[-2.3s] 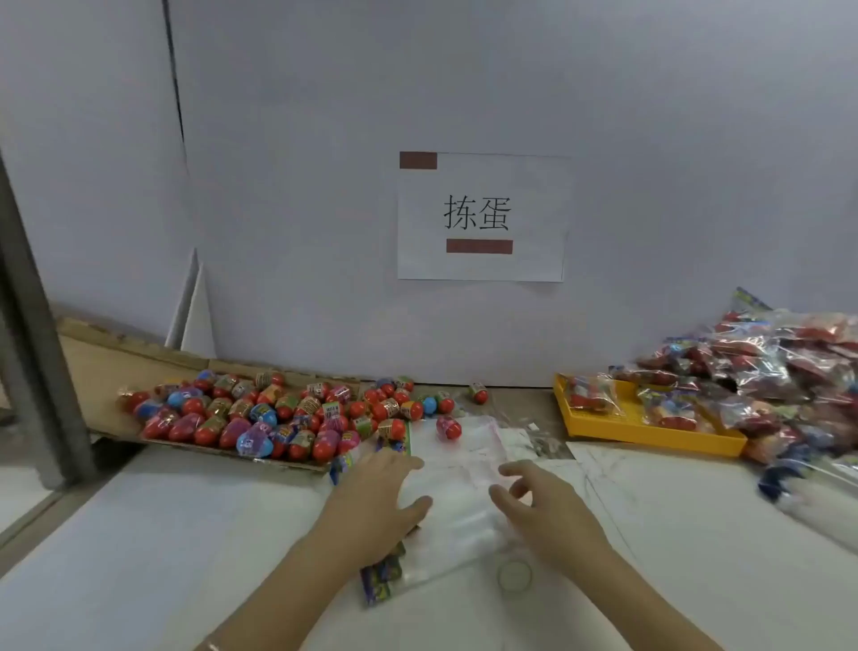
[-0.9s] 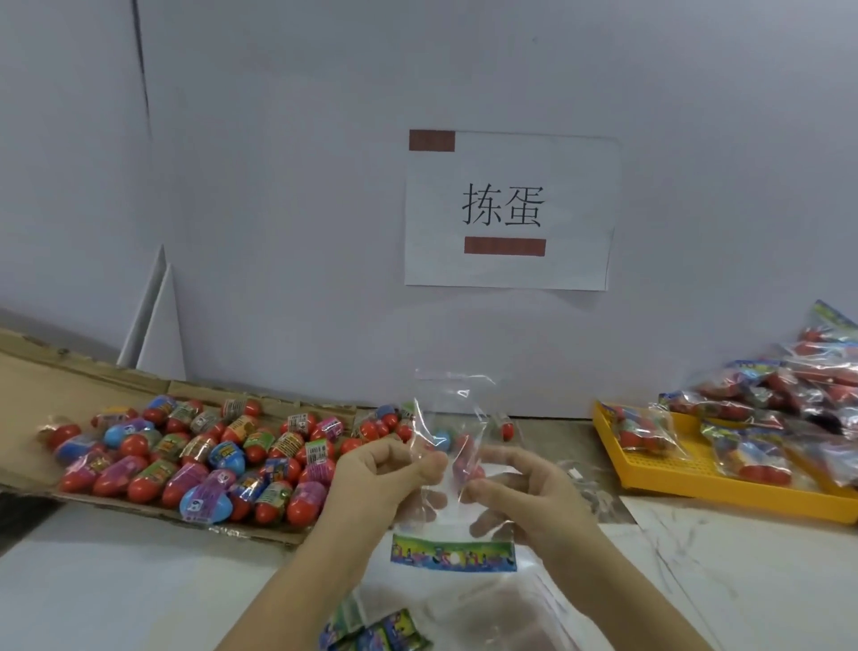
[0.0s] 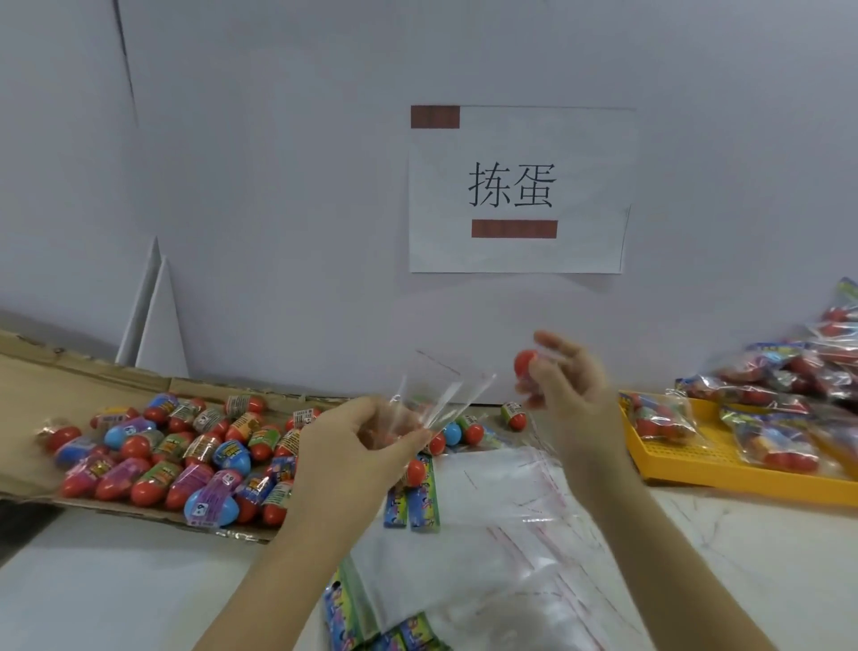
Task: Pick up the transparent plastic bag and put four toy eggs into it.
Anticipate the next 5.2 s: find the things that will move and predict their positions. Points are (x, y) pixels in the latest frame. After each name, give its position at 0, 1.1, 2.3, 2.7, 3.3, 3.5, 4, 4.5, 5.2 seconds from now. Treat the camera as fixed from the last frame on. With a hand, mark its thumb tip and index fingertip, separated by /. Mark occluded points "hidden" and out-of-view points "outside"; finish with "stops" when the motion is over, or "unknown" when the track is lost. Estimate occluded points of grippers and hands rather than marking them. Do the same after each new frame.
clear plastic bag with colorful header: (422, 409) (408, 367) (433, 367) (406, 363) (364, 358) (358, 359) (355, 342) (357, 369) (300, 380)
red toy egg with pink wrapper: (532, 366) (469, 371) (438, 406) (411, 397) (370, 385) (361, 381) (374, 374) (390, 399) (320, 393)
red toy egg with yellow wrapper: hidden hidden hidden hidden hidden (501, 363) (441, 361) (412, 365) (316, 359)
left hand: (433, 431)/(421, 428) (462, 403)/(437, 350) (448, 397)/(458, 406) unknown
right hand: (519, 362)/(523, 338) (447, 399)/(455, 356) (475, 391)/(478, 365) (476, 419)/(469, 388) (436, 443)/(433, 438) (486, 367)/(496, 351) (426, 381)/(436, 351) (417, 381)/(426, 368) (400, 473)/(391, 441)

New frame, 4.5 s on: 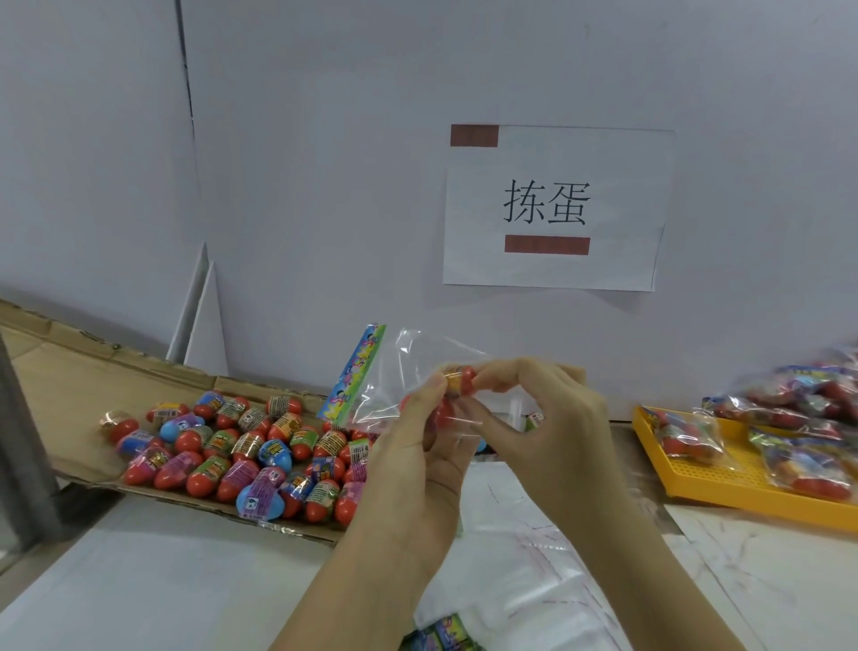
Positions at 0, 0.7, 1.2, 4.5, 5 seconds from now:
clear plastic bag with colorful header: (409, 384) (350, 390) (362, 372) (474, 390) (450, 439)
red toy egg with pink wrapper: (434, 412) (366, 402) (383, 396) (485, 405) (468, 456)
red toy egg with yellow wrapper: (457, 381) (365, 370) (388, 360) (449, 399) (430, 462)
red toy egg with brown wrapper: (443, 480) (442, 481) (438, 382) (504, 361) (465, 399)
red toy egg with green wrapper: hidden hidden hidden (470, 355) (430, 404)
left hand: (455, 379)/(467, 371) (375, 366)/(376, 363) (393, 359)/(401, 348) (379, 372)/(368, 370) (449, 413)/(459, 410)
right hand: (462, 397)/(471, 385) (432, 479)/(423, 448) (456, 390)/(452, 362) (496, 367)/(495, 355) (454, 385)/(450, 368)

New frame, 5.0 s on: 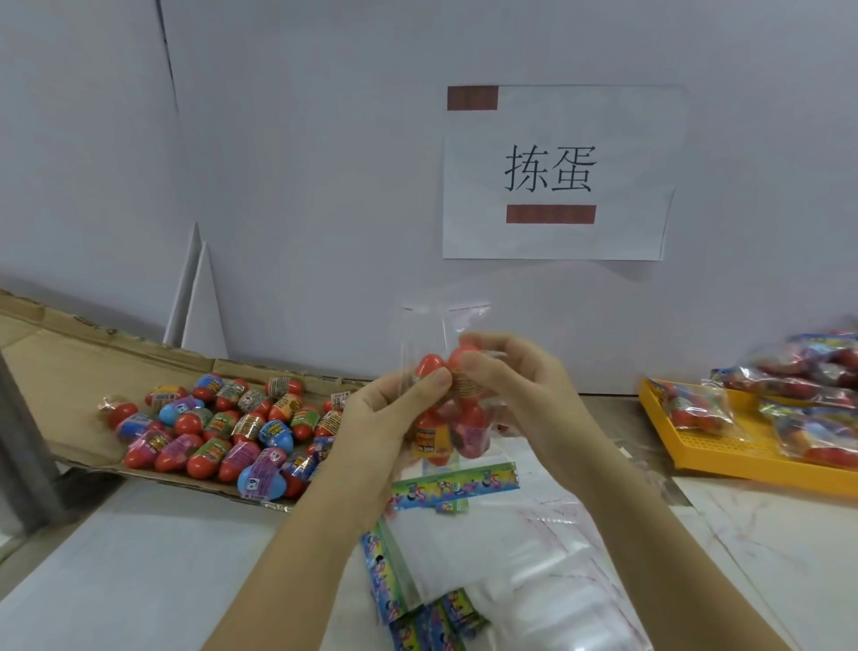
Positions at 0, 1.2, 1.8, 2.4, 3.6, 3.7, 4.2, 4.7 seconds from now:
clear plastic bag with colorful header: (452, 413) (467, 406) (468, 415) (479, 420) (473, 433) (449, 424) (402, 399) (405, 388)
red toy egg with pink wrapper: (471, 431) (486, 428) (483, 443) (475, 459) (464, 467) (453, 448) (422, 416) (430, 409)
red toy egg with yellow wrapper: (432, 438) (446, 431) (447, 447) hidden hidden (419, 446) (378, 423) (386, 414)
red toy egg with brown wrapper: (466, 370) (492, 370) (495, 385) hidden (494, 411) (470, 386) (422, 358) (428, 347)
red toy egg with green wrapper: (430, 378) (456, 374) (461, 392) (484, 410) (460, 404) (433, 387) (385, 368) (389, 359)
thin clear adhesive backing strip: hidden hidden hidden hidden (554, 329) (606, 336) hidden hidden
left hand: (450, 387)/(461, 385) (452, 365)/(458, 336) (450, 363)/(446, 312) (481, 368)/(488, 309) (444, 363)/(472, 333) (414, 352)/(435, 321) (360, 335)/(371, 308) (369, 322)/(376, 310)
right hand: (455, 358)/(451, 342) (483, 337)/(482, 339) (500, 321)/(502, 309) (492, 327)/(494, 320) (591, 306)/(587, 303) (643, 312)/(633, 310) (540, 419)/(520, 382) (600, 402)/(583, 376)

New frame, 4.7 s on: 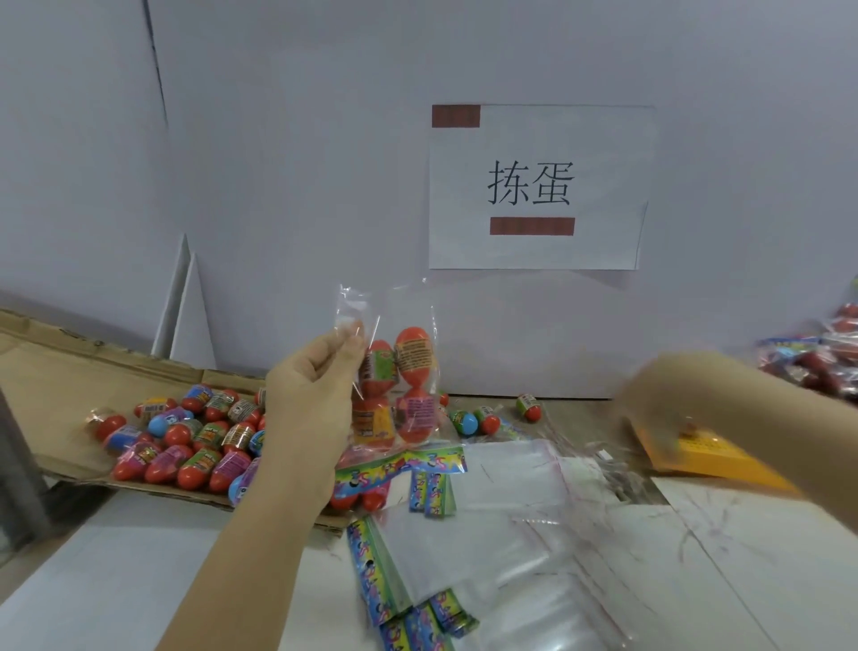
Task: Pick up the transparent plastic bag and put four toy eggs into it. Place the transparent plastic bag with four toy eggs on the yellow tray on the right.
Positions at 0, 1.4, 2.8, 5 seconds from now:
clear plastic bag with colorful header: (393, 396) (430, 401) (503, 443) (531, 465)
red toy egg with pink wrapper: (417, 416) (451, 423) (527, 463) (560, 486)
red toy egg with yellow wrapper: (374, 421) (412, 430) (480, 463) (504, 480)
red toy egg with brown wrapper: (414, 356) (454, 366) (523, 397) (570, 416)
red toy egg with green wrapper: (377, 368) (418, 375) (480, 395) (521, 402)
left hand: (357, 333)/(364, 321) (396, 347)/(414, 335) (453, 374)/(462, 339) (572, 465)/(502, 367)
right hand: (580, 406)/(564, 381) (615, 351)/(559, 365) (549, 378)/(534, 355) (590, 403)/(531, 374)

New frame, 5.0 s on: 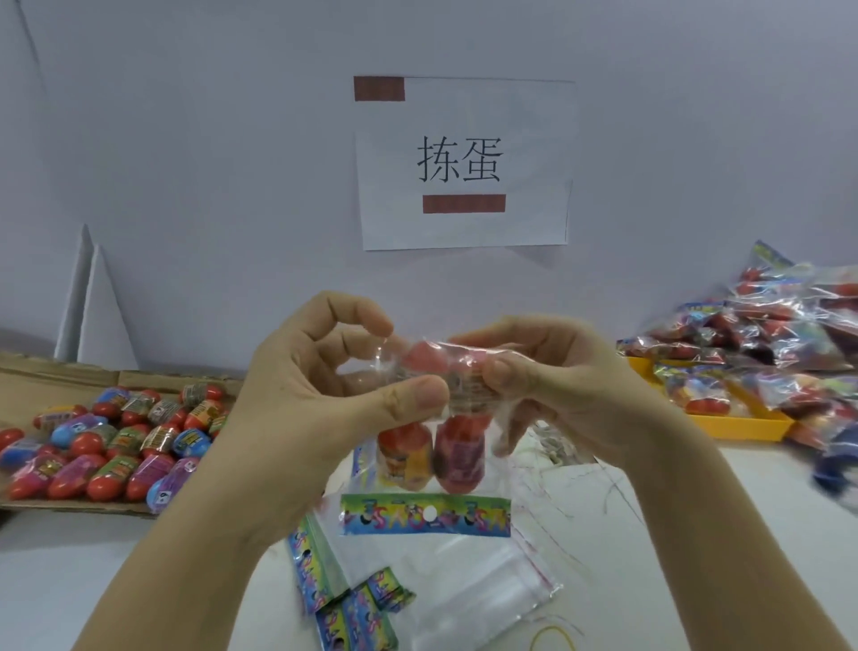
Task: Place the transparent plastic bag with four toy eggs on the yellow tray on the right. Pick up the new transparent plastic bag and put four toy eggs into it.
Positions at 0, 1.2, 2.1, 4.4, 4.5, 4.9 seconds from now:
clear plastic bag with colorful header: (402, 553) (402, 553) (402, 553) (358, 386) (348, 418) (234, 379)

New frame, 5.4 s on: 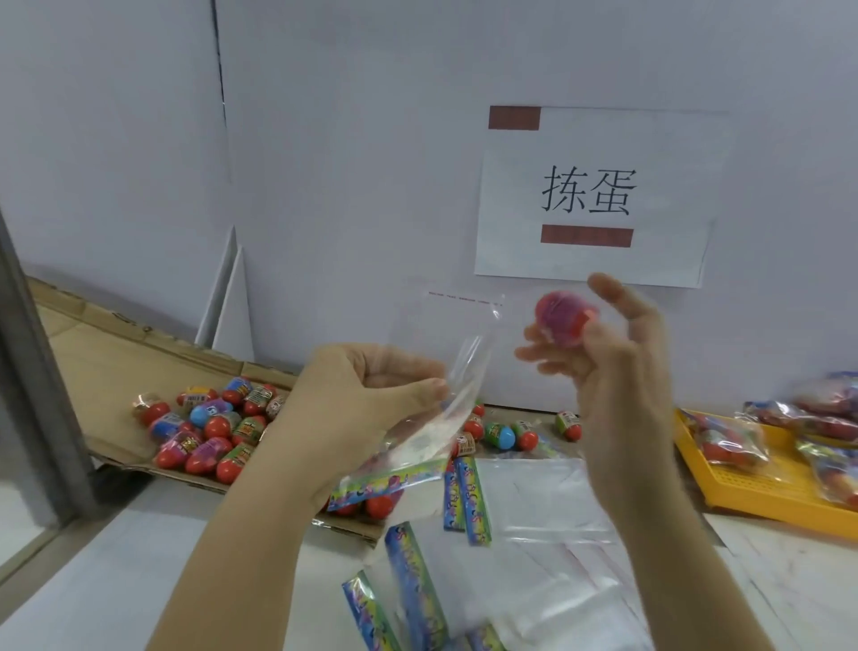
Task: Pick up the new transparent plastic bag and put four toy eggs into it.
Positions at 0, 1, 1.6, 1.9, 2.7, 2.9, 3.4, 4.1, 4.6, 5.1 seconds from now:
clear plastic bag with colorful header: (422, 396) (479, 429) (510, 398) (505, 397) (512, 419) (512, 421) (372, 362) (421, 373) (438, 379) (400, 373)
red toy egg with pink wrapper: (566, 318) (518, 351) (552, 329) (518, 362) (508, 350) (492, 371) (365, 361) (420, 398) (428, 416) (392, 412)
left hand: (451, 395)/(446, 376) (532, 448)/(519, 373) (554, 474)/(531, 347) (552, 454)/(533, 351) (544, 386)/(533, 320) (545, 379)/(541, 360) (355, 303)/(379, 302) (452, 381)/(437, 307) (460, 396)/(439, 299) (430, 389)/(408, 288)
right hand: (582, 319)/(571, 283) (524, 366)/(512, 329) (532, 362)/(558, 302) (512, 384)/(513, 329) (512, 366)/(495, 349) (506, 369)/(506, 357) (465, 439)/(454, 399) (447, 474)/(447, 487) (432, 470)/(436, 475) (448, 430)/(450, 410)

